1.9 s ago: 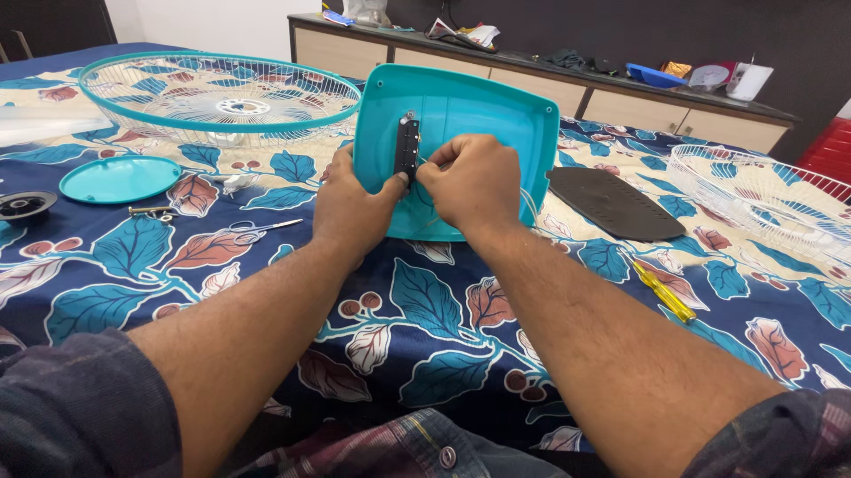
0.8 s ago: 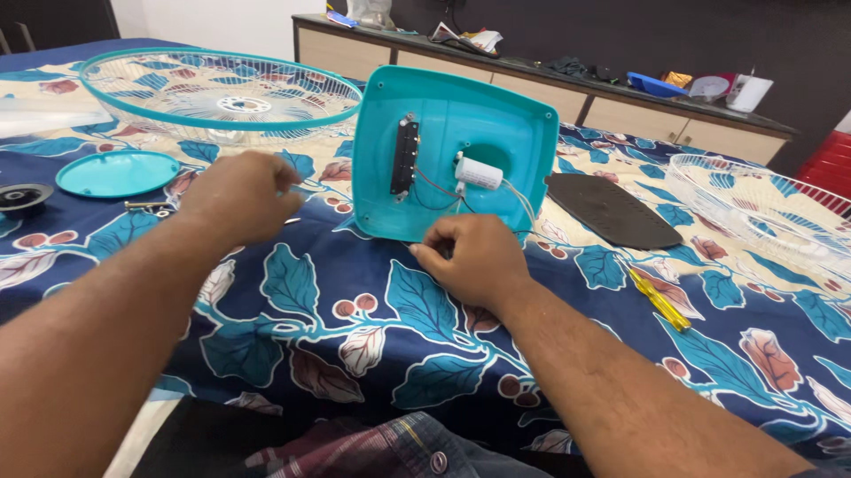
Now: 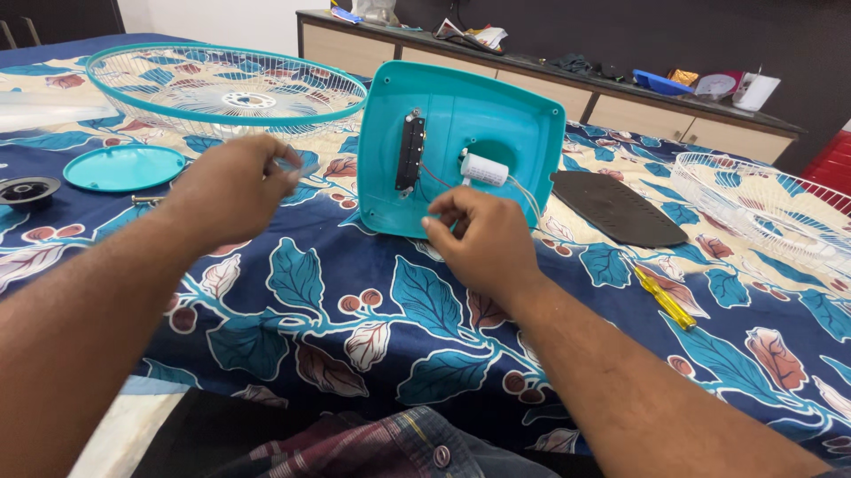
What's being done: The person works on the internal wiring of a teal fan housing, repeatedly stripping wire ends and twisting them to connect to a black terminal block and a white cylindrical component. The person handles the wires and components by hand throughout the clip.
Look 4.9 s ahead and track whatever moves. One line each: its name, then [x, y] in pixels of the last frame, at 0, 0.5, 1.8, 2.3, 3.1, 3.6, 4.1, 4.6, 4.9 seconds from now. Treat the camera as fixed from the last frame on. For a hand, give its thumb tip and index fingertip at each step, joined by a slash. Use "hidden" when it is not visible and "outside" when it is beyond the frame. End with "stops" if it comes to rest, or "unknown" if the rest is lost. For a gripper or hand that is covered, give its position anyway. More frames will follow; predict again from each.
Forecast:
small metal scissors: [283, 166] [420, 164] [424, 180] stops
left hand: [295, 176]/[291, 167] [421, 184]/[415, 182] [397, 190]/[381, 182] stops
right hand: [427, 223]/[433, 213] [410, 211]/[421, 210] [399, 194]/[418, 203] [402, 197]/[418, 204] [416, 190]/[411, 200] [410, 192]/[420, 205] [408, 191]/[417, 199] [415, 191]/[420, 196] [407, 192]/[417, 206]

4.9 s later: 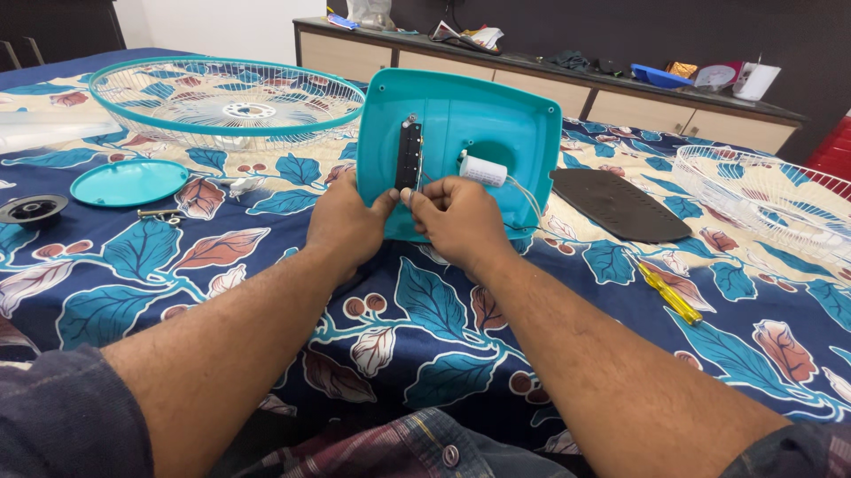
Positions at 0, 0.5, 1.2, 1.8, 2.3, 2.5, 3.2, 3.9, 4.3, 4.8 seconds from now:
small metal scissors: [419, 179] [419, 179] [419, 179] [419, 179] [418, 180] [420, 179] [417, 181] [412, 219] [403, 218] hidden
left hand: [396, 194]/[374, 188] [396, 194]/[376, 185] [396, 194]/[377, 190] [394, 194]/[372, 189] [394, 196]/[379, 191] [395, 196]/[380, 189] [393, 197]/[379, 191] [399, 181]/[387, 223] [391, 196]/[384, 211] [266, 177]/[254, 183]
right hand: [405, 195]/[415, 209] [406, 195]/[416, 202] [404, 193]/[413, 207] [405, 194]/[414, 203] [406, 195]/[414, 205] [410, 193]/[413, 205] [415, 187]/[411, 206] [415, 250]/[427, 236] [426, 241]/[418, 229] [450, 233]/[467, 231]

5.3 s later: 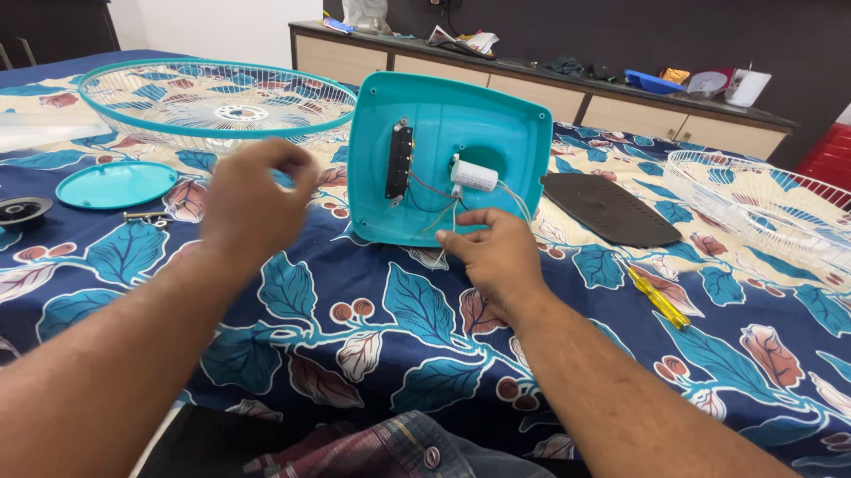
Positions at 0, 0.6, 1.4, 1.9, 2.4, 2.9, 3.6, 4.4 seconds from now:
thin white wire: [439, 222] [441, 241] [421, 235] [419, 203] [423, 175] [423, 175] [419, 201] [425, 203]
left hand: [314, 172]/[305, 167] [429, 265]/[420, 267] [412, 240]/[404, 240] [416, 209]/[400, 203] [396, 183]/[357, 167] [388, 176]/[364, 146] [412, 197]/[405, 199] [423, 202]/[410, 195]
right hand: [439, 238]/[458, 223] [442, 226]/[466, 222] [429, 242]/[425, 230] [429, 209]/[430, 208] [429, 180]/[430, 169] [425, 181]/[427, 173] [421, 207]/[422, 197] [432, 208]/[436, 204]

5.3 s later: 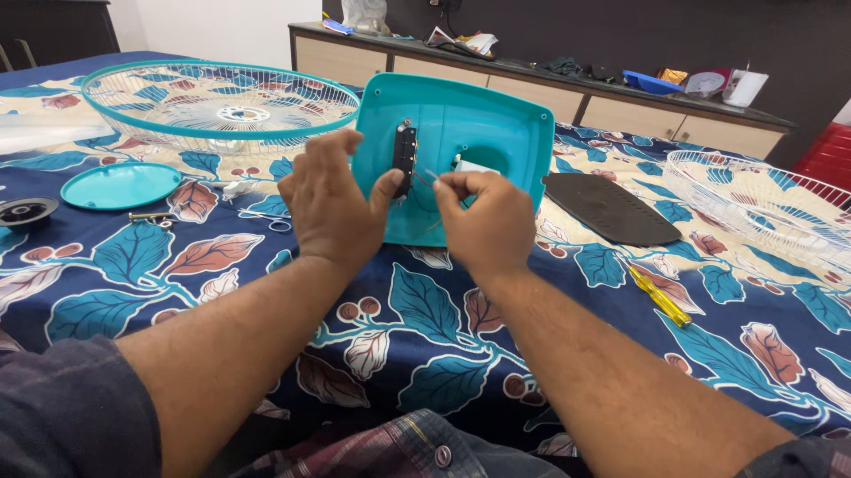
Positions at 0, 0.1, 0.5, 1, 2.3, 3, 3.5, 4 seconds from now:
thin white wire: [433, 177] [432, 169] [426, 168] [419, 167] [417, 153] stops
left hand: [400, 176]/[358, 138] [390, 170]/[338, 128] [397, 182]/[353, 152] stops
right hand: [437, 183]/[442, 184] [437, 176]/[444, 175] [427, 172]/[438, 179] [422, 173]/[431, 183] [415, 168]/[424, 151] [426, 161]/[427, 168] stops

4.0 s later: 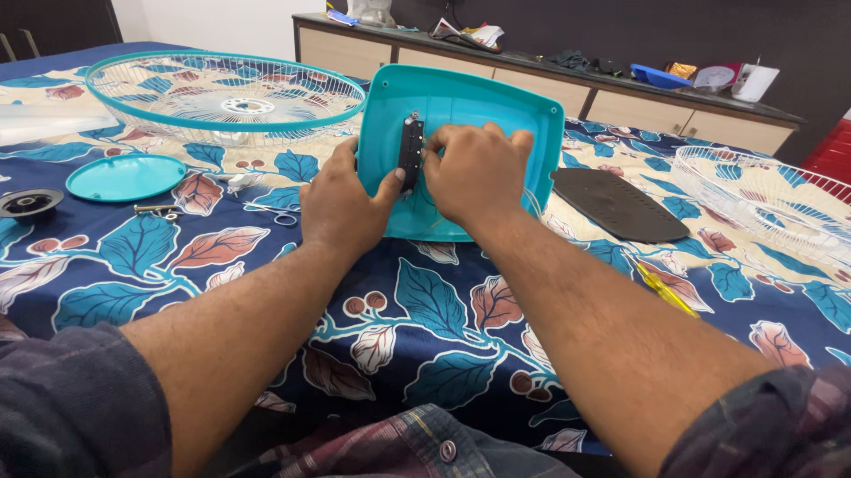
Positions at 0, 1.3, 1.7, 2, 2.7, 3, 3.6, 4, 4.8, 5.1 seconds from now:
thin white wire: [424, 146] [441, 166] stops
left hand: [399, 176]/[354, 140] [283, 190]/[273, 179] [286, 193]/[272, 174] [395, 198]/[384, 193] [444, 235]/[434, 230] [439, 238]/[437, 234] [440, 237]/[435, 231] [443, 231]/[430, 232] [382, 183]/[356, 199] [308, 213]/[293, 202]
right hand: [430, 156]/[435, 158] [577, 176]/[541, 210] [572, 174]/[562, 193] [604, 176]/[570, 200] [482, 216]/[494, 195] [455, 234]/[447, 217] [452, 235]/[451, 227] stops

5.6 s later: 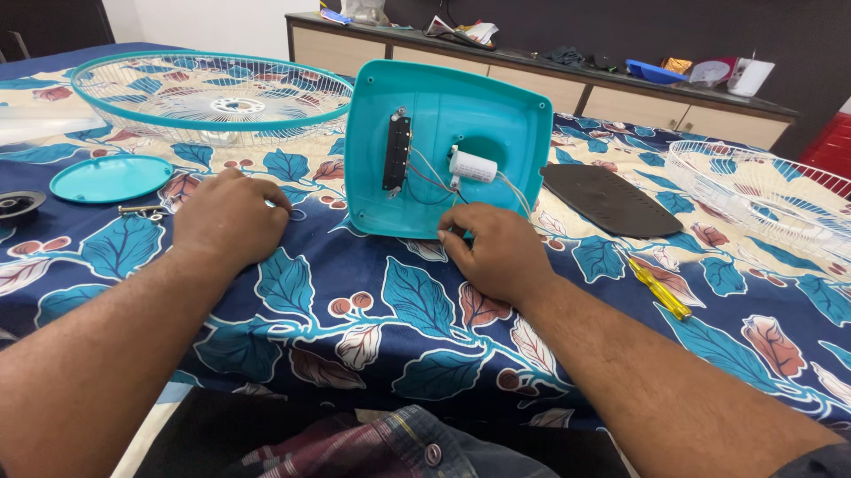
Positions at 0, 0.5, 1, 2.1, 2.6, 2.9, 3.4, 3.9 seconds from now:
small metal scissors: [291, 210] [296, 215] [285, 208] hidden [421, 189] [419, 208] [399, 173] [438, 217]
thin grey-white wire: [448, 222] [448, 222] [448, 223] [448, 219] [449, 212] [452, 206] stops
left hand: [274, 214]/[285, 211] [282, 226]/[277, 213] [289, 229]/[268, 211] [275, 180]/[263, 179] [400, 203]/[402, 178] [393, 216]/[400, 195] [395, 204]/[399, 200] [438, 260]/[409, 238]
right hand: [443, 237]/[445, 232] [443, 239]/[447, 235] [445, 237]/[447, 235] [445, 234]/[448, 232] [443, 227]/[448, 223] [454, 217]/[458, 213] [455, 214]/[457, 211] [457, 210]/[457, 203]

